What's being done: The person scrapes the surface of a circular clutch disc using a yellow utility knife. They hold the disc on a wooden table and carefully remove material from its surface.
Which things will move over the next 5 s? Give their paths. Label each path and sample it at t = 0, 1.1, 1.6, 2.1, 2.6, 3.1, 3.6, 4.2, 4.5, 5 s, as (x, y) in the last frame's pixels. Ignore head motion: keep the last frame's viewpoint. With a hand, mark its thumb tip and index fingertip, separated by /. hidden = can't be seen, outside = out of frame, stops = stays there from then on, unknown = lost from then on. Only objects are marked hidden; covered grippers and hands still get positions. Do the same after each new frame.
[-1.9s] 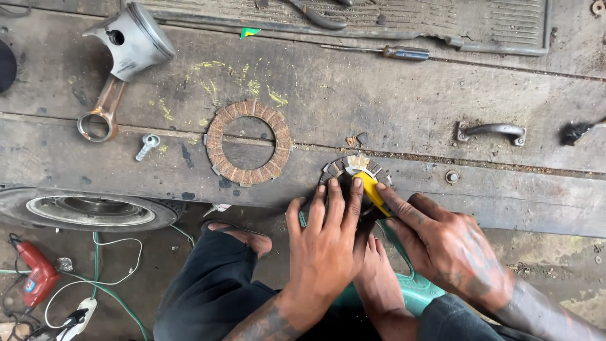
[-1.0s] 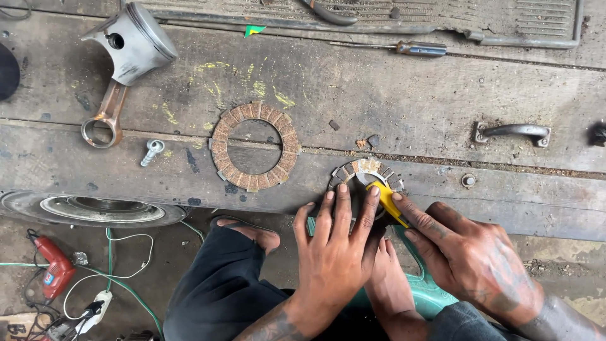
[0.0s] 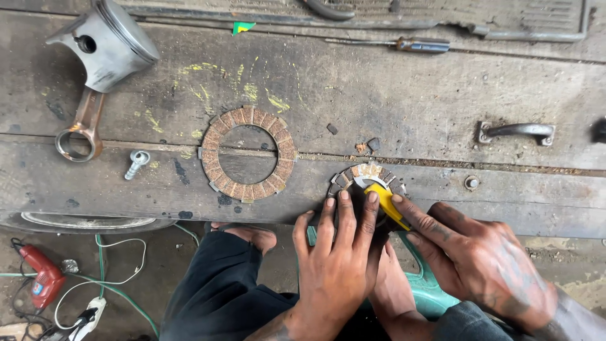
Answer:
right hand: (415, 243)/(400, 198) (411, 235)/(397, 192) (407, 232)/(394, 186) (418, 242)/(402, 196) (415, 240)/(399, 195) (408, 238)/(393, 189) (406, 238)/(390, 187) (400, 238)/(388, 186) stops

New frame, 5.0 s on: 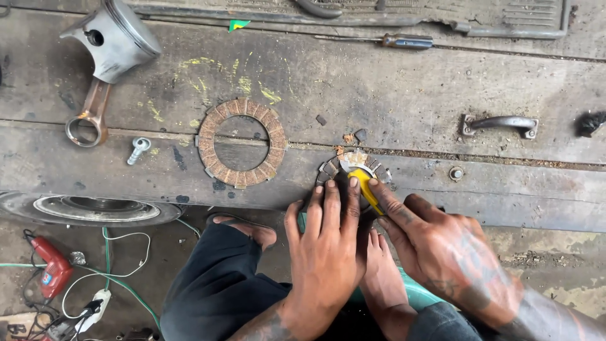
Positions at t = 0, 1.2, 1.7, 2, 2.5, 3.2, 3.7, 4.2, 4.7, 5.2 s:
left hand: (362, 224)/(352, 181) (365, 234)/(350, 182) (366, 235)/(351, 177) (363, 229)/(358, 186) (363, 226)/(355, 186) (355, 227)/(352, 186) (352, 226)/(349, 183) (349, 228)/(350, 186) (344, 229)/(349, 190) (343, 231)/(350, 187)

